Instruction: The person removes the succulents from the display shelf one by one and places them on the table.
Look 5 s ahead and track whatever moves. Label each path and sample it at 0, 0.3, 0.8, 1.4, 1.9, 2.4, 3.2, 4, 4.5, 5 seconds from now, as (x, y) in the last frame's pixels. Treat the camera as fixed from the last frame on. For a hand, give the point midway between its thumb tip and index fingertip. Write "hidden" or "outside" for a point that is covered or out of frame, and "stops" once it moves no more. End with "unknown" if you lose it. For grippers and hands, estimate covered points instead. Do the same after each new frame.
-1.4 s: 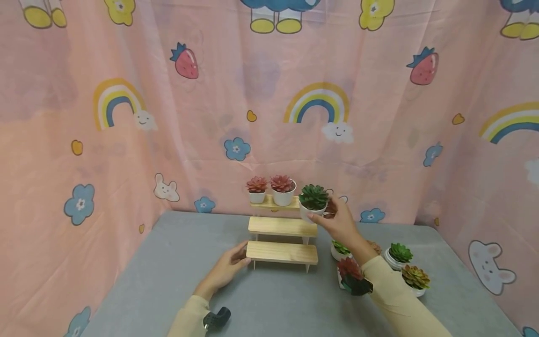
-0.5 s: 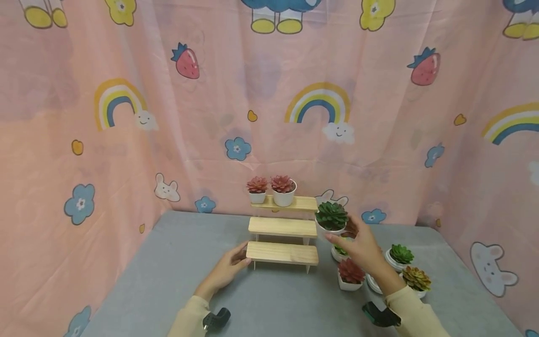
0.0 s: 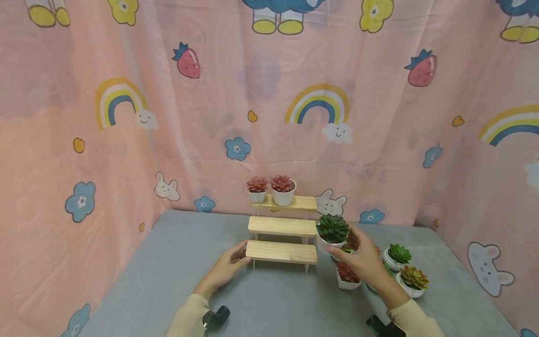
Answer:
dark green succulent in round white pot: (333, 233) (337, 243) (341, 262) (349, 283) (357, 300) (360, 302) (360, 303) (356, 304) stops
right hand: (339, 232) (349, 242) (354, 259) (357, 278) (367, 292) (370, 295) (372, 297) (373, 269) (362, 248) (344, 230)

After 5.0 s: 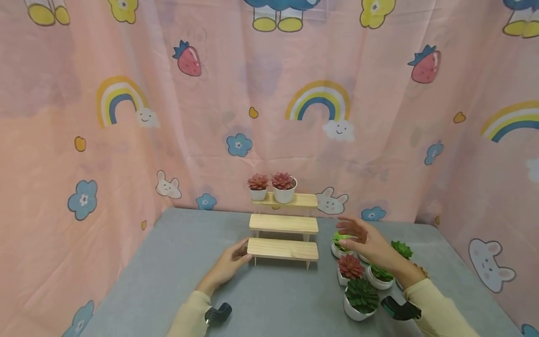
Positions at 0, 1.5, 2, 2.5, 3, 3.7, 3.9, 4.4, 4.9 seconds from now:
red succulent in round white pot: (284, 187) (284, 187) (284, 187) (283, 188) (291, 189) (298, 198) (301, 202) (307, 212) (318, 226)
right hand: (345, 227) (299, 185) (291, 181) (290, 182) (298, 185) (304, 194) (306, 199) (311, 209) (324, 220)

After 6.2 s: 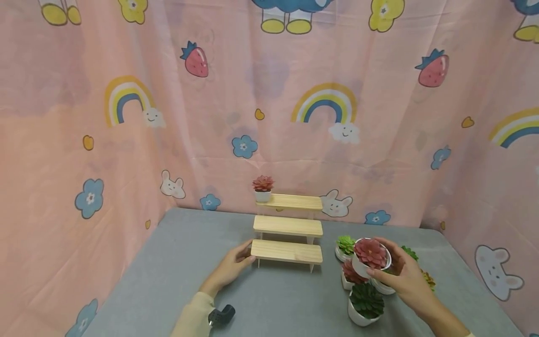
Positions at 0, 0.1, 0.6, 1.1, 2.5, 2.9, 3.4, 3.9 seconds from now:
red succulent in round white pot: (371, 257) (376, 260) (399, 277) (411, 300) (407, 313) stops
right hand: (375, 248) (380, 251) (403, 268) (414, 288) (409, 303) (409, 301) (417, 295) (406, 260)

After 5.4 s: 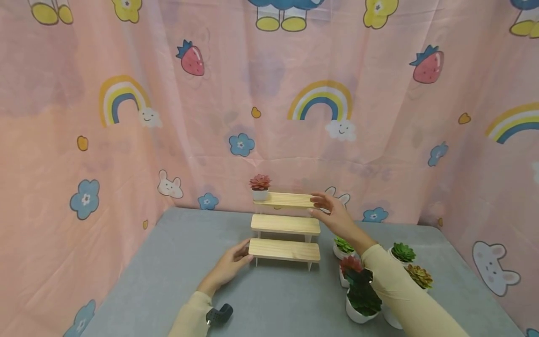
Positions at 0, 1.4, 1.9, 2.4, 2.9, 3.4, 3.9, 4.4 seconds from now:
red succulent in square white pot: (260, 186) (260, 186) (260, 188) (262, 191) (269, 193) (285, 196) (295, 204) (302, 210)
right hand: (316, 201) (276, 181) (271, 184) (271, 191) (279, 193) (296, 195) (303, 204) (311, 209)

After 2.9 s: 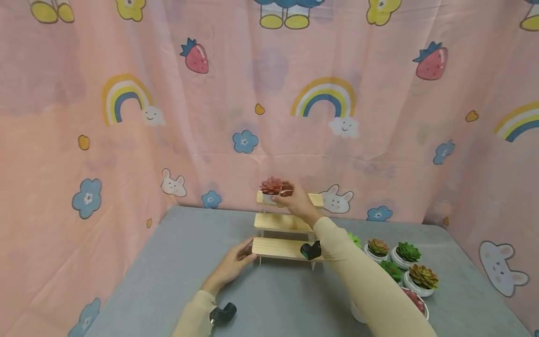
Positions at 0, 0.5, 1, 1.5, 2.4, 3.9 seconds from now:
red succulent in square white pot: (272, 190) (288, 192) (297, 199) (304, 205) (344, 231) (417, 271)
right hand: (282, 190) (299, 192) (306, 201) (313, 205) (353, 227) (425, 267)

